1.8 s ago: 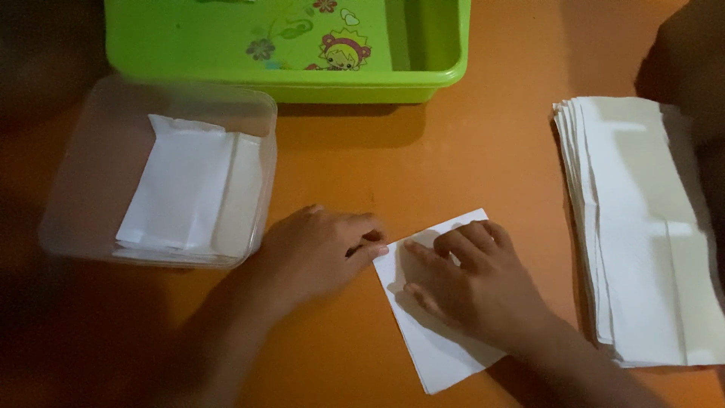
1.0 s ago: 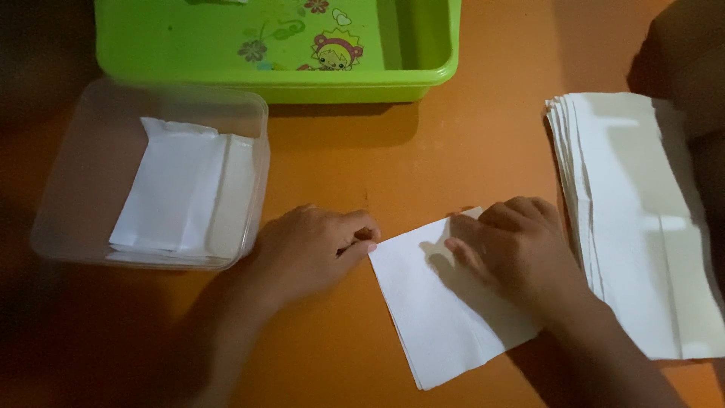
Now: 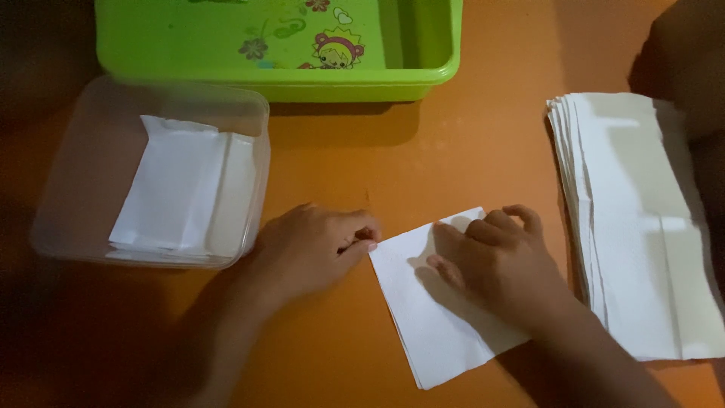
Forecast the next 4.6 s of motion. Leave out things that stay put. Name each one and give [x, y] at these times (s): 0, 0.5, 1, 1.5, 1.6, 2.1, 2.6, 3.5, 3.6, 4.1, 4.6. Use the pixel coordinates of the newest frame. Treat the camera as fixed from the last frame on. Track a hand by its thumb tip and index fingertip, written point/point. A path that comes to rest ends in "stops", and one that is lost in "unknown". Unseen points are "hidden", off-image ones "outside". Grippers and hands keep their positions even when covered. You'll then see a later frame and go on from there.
white folded paper napkin: [451, 298] [451, 298] [451, 298] [451, 298] [451, 298] [455, 298] [450, 298] [417, 226] [411, 221] [411, 209] [409, 201]
left hand: [369, 243]/[368, 242] [370, 242]/[369, 242] [371, 243]/[367, 243] [368, 243]/[366, 244] [368, 242]/[367, 244] [368, 243]/[367, 243] [386, 251]/[382, 232] [367, 201]/[360, 185] [362, 197]/[354, 182] [354, 191]/[345, 172] [374, 207]/[343, 158]
right hand: [435, 254]/[445, 246] [486, 216]/[487, 214] [404, 286]/[401, 248] [438, 259]/[447, 239] [454, 249]/[463, 240] [482, 225]/[482, 204] [463, 228]/[463, 219] [488, 216]/[495, 170] [474, 223]/[485, 174] [464, 235]/[482, 176] [478, 223]/[519, 152]

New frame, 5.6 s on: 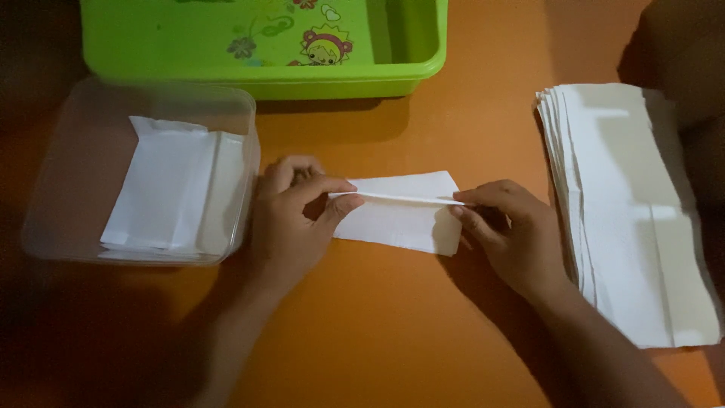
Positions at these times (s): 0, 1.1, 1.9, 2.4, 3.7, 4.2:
white folded paper napkin: [400, 210] [426, 261] [415, 252] stops
left hand: [357, 190]/[347, 189] [378, 252]/[387, 242] [366, 258]/[347, 263] [365, 267]/[350, 262] [359, 267]/[346, 262] [359, 268]/[351, 262]
right hand: [454, 209]/[455, 198] [466, 205]/[477, 166] [397, 284]/[378, 245] [411, 259]/[400, 224] [412, 261]/[410, 212] [393, 299]/[379, 243]

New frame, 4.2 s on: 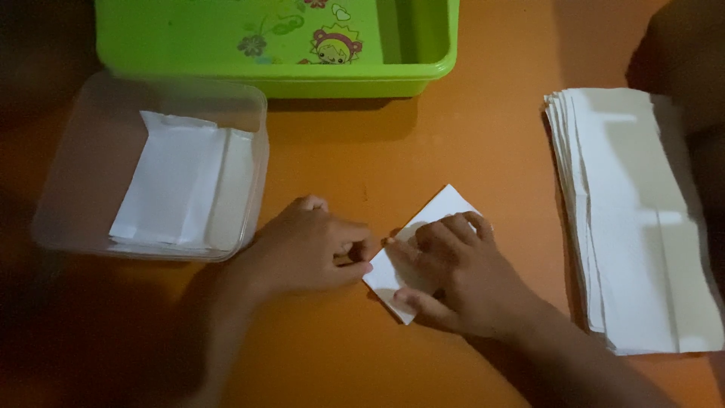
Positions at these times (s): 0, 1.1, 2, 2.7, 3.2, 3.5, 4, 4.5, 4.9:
white folded paper napkin: [421, 252] [426, 253] [428, 255] [384, 213] [201, 135] [169, 133] [199, 165] [213, 176] [220, 187]
left hand: [366, 268]/[359, 261] [375, 271]/[368, 252] [392, 270]/[388, 243] [343, 256]/[357, 197] [156, 206]/[104, 116] [142, 193]/[136, 147] [180, 208]/[166, 217] [189, 208]/[169, 237] [179, 209]/[172, 232]
right hand: [401, 299]/[388, 243] [444, 224]/[455, 190] [461, 203]/[478, 160] [420, 154]/[434, 91] [247, 80]/[247, 24] [215, 80]/[195, 34] [225, 125]/[204, 89] [259, 141]/[246, 130] [265, 147]/[266, 143]

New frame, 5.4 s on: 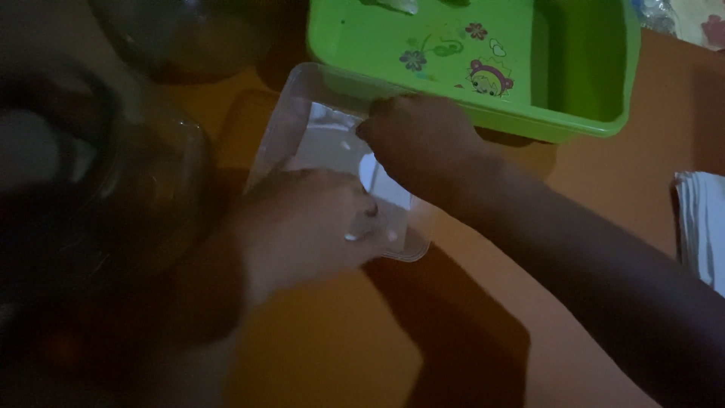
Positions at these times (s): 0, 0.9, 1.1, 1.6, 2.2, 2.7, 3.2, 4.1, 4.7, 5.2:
white folded paper napkin: [385, 187] [385, 192] [386, 195] [408, 191] stops
left hand: [397, 236]/[370, 234] [408, 269]/[375, 264] [408, 274]/[377, 267] [435, 262]/[384, 245] [531, 217]/[501, 225] [615, 276]/[573, 282] [604, 257]/[571, 275] [587, 248]/[554, 275] [599, 252]/[562, 278] [588, 250]/[555, 280]
right hand: [401, 142]/[380, 144] [393, 158]/[386, 158] [393, 162]/[384, 150] [374, 149]/[380, 143] [505, 196]/[504, 194] [604, 263]/[586, 258] [622, 262]/[609, 257] [581, 264]/[568, 258] stops

